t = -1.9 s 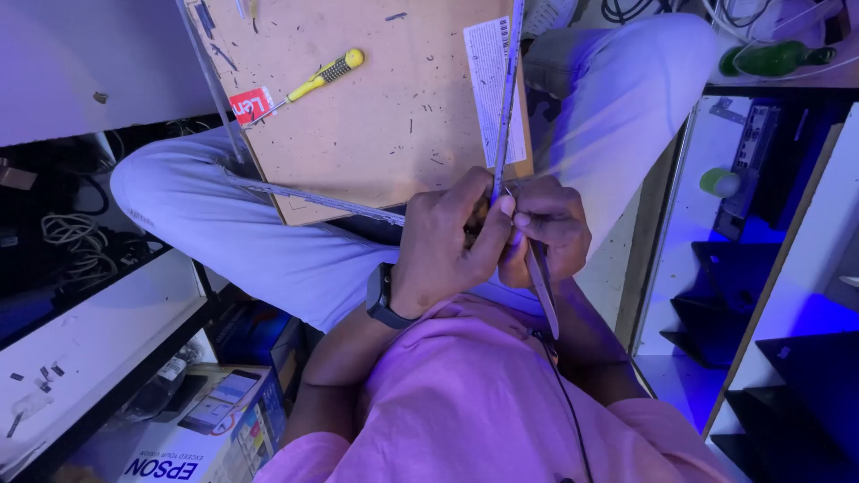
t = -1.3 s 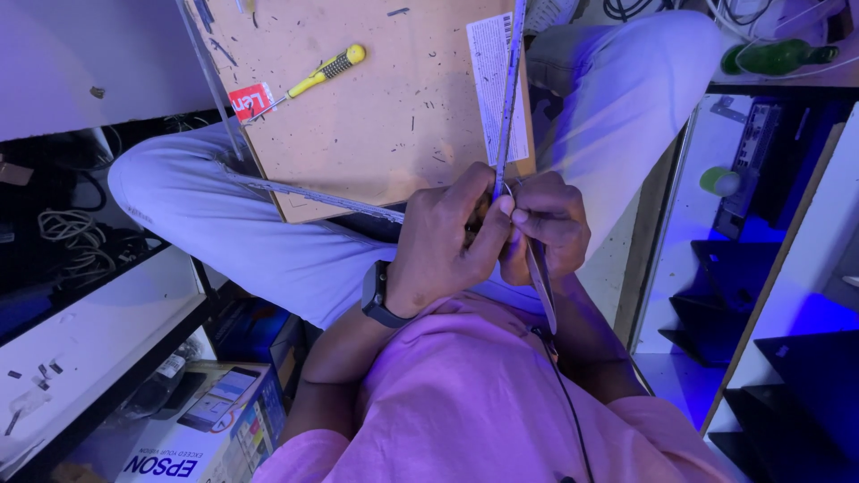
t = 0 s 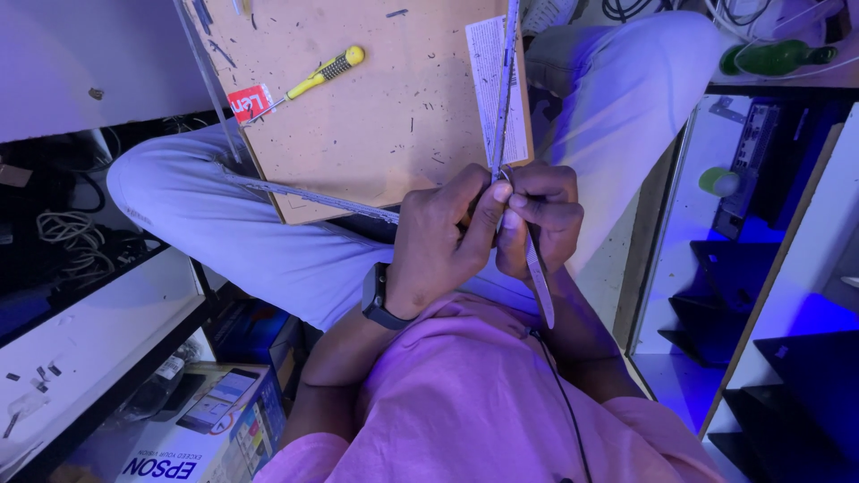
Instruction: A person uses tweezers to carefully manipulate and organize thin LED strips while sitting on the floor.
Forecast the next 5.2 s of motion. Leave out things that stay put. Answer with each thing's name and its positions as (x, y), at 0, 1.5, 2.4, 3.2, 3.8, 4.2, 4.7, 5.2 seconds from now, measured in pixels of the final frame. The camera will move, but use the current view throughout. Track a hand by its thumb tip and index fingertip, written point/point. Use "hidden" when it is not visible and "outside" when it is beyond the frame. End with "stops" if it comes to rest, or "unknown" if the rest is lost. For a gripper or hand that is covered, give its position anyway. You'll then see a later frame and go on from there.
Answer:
thin rectangular metal screen frame: (505, 102) (501, 98) (505, 98) (501, 99) (525, 102) (535, 103) (524, 93) (521, 80)
curved metal tweezers: (533, 258) (533, 249) (532, 246) (548, 232) (583, 222) (551, 238) (543, 249) (535, 248)
left hand: (507, 191)/(493, 220) (497, 181)/(484, 227) (500, 181)/(490, 235) (496, 179)/(484, 230) (512, 196)/(477, 248) (518, 201)/(510, 182) (519, 182)/(502, 149) (518, 130)/(509, 141)
right hand: (504, 208)/(511, 204) (503, 206)/(504, 197) (500, 195)/(514, 194) (494, 190)/(509, 192) (552, 183)/(559, 171) (533, 214)/(532, 195) (510, 213)/(538, 207) (493, 212)/(530, 201)

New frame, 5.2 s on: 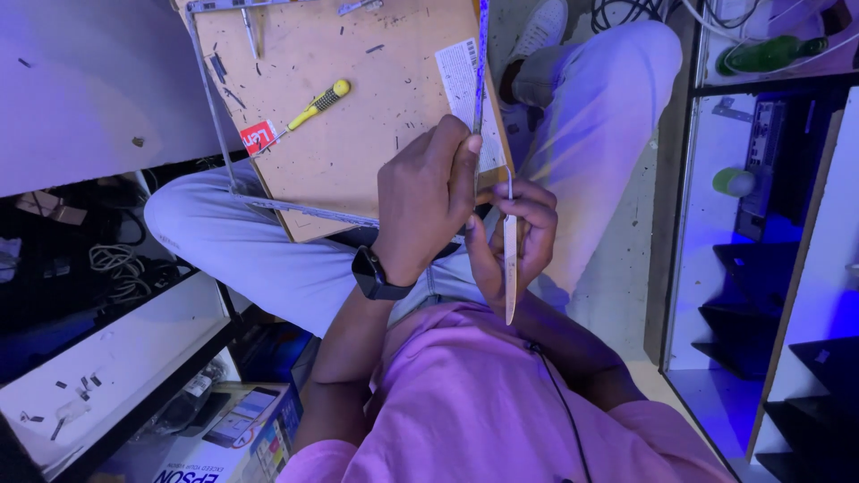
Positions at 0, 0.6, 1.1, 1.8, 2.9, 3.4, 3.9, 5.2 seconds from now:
thin rectangular metal screen frame: (479, 94) (469, 95) (470, 98) (466, 103) (465, 103) (463, 101) (471, 101) (468, 105)
curved metal tweezers: (510, 247) (505, 247) (506, 251) (533, 227) (512, 232) (509, 233) (516, 227) (543, 212)
left hand: (476, 137)/(473, 148) (470, 164)/(474, 144) (451, 159)/(472, 144) (461, 166)/(472, 170) (466, 166)/(474, 169) (466, 166)/(472, 175) (475, 168)/(480, 190) (466, 172)/(480, 174)
right hand: (468, 215)/(503, 203) (465, 215)/(498, 210) (466, 218)/(501, 214) (505, 189)/(525, 184) (481, 192)/(493, 195) (483, 191)/(495, 197) (481, 184)/(500, 185) (508, 187)/(564, 168)

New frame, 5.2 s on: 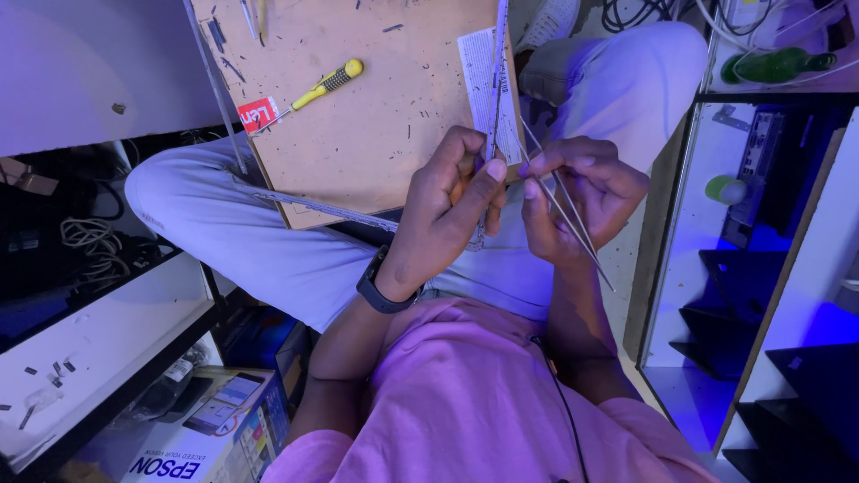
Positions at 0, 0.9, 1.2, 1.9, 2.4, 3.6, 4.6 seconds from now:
curved metal tweezers: (564, 211) (565, 231) (560, 235) (542, 244) (539, 244) (545, 235) (544, 225)
left hand: (488, 165)/(501, 168) (488, 160)/(501, 167) (486, 162)/(499, 169) (484, 161)/(499, 172) (485, 163)/(495, 178) (491, 169)/(494, 181) (488, 161)/(486, 199)
right hand: (528, 182)/(590, 166) (522, 204)/(550, 208) (522, 207)/(547, 203) (511, 217)/(525, 214) (512, 212)/(525, 212) (518, 202)/(530, 204) (514, 189)/(527, 195)

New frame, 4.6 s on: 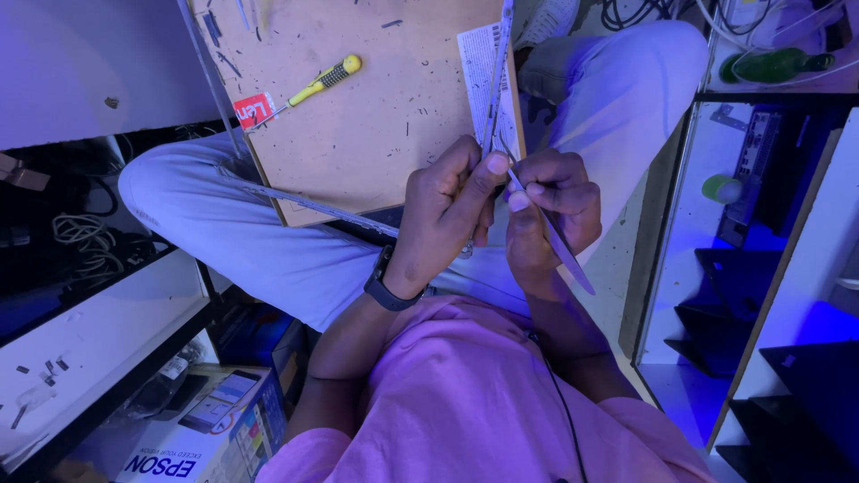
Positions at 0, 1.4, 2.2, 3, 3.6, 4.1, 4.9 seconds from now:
thin rectangular metal screen frame: (495, 94) (521, 118) (527, 115) (531, 124) (535, 125) (533, 121) (531, 117)
curved metal tweezers: (548, 225) (582, 211) (573, 233) (578, 215) (586, 211) (574, 226) (561, 231)
left hand: (493, 161)/(490, 199) (491, 182)/(514, 203) (494, 177)/(525, 186) (517, 180)/(518, 209) (517, 178)/(516, 214) (513, 172)/(521, 207) (515, 171)/(526, 199)
right hand: (518, 190)/(531, 196) (559, 184)/(583, 183) (537, 211)/(559, 212) (539, 191)/(558, 192) (541, 190)/(561, 190) (533, 206)/(558, 206) (538, 208)/(563, 209)

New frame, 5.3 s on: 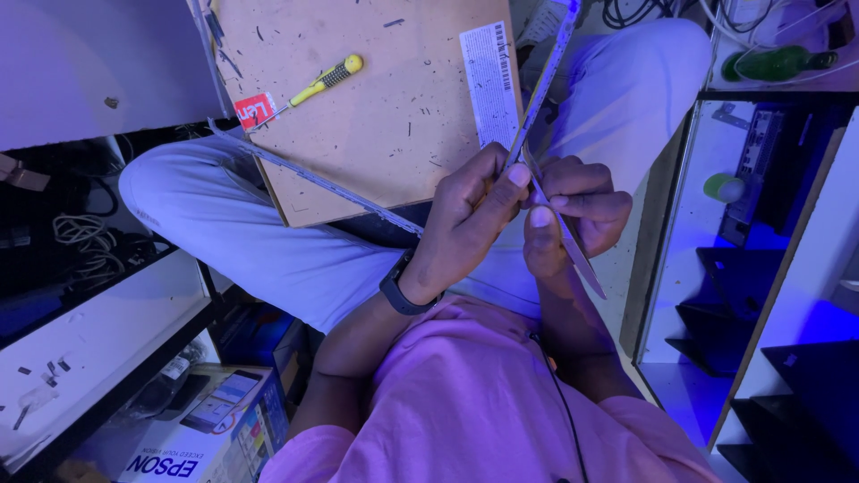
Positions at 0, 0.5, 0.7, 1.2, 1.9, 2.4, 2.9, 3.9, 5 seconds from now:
thin rectangular metal screen frame: (532, 113) (532, 110) (530, 110) (527, 115) (528, 115) (527, 116) (527, 117) (531, 130) (184, 166)
curved metal tweezers: (562, 227) (563, 225) (564, 224) (565, 225) (562, 229) (565, 229) (576, 226) (588, 198) (445, 270)
left hand: (517, 166)/(527, 194) (516, 165)/(524, 198) (515, 163)/(523, 197) (517, 158)/(518, 200) (515, 161)/(523, 199) (514, 162)/(520, 202) (513, 163)/(519, 201) (507, 170)/(510, 216) (224, 257)/(242, 186)
right hand: (539, 207)/(563, 207) (537, 204)/(563, 206) (538, 196)/(561, 199) (539, 194)/(560, 196) (540, 201)/(562, 203) (540, 201)/(562, 205) (546, 206)/(568, 202) (569, 185)/(590, 174) (386, 265)/(413, 228)

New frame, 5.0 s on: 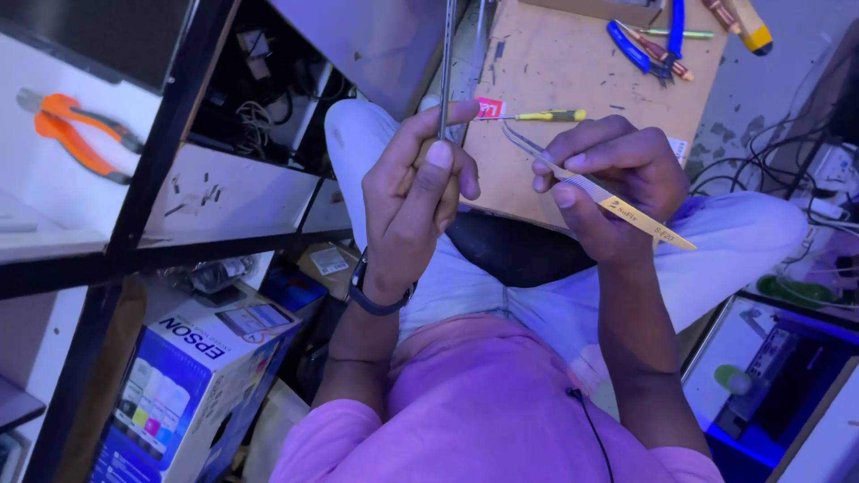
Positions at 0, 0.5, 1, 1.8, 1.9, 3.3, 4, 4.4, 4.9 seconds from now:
thin rectangular metal screen frame: (447, 67) (388, 69) (330, 91) (457, 45) (453, 43) (420, 51) (414, 57) (416, 65) (413, 66)
curved metal tweezers: (601, 196) (631, 92) (623, 86) (617, 81) (611, 83) (437, 235) (436, 233) (437, 209) (419, 243)
left hand: (436, 145)/(466, 99) (361, 178)/(416, 92) (270, 134)/(364, 79) (344, 127)/(376, 83) (343, 127)/(375, 84) (361, 173)/(385, 118) (365, 180)/(382, 129) (362, 188)/(381, 143) (364, 189)/(379, 154)
right hand: (555, 184)/(577, 166) (574, 59)/outside unknown

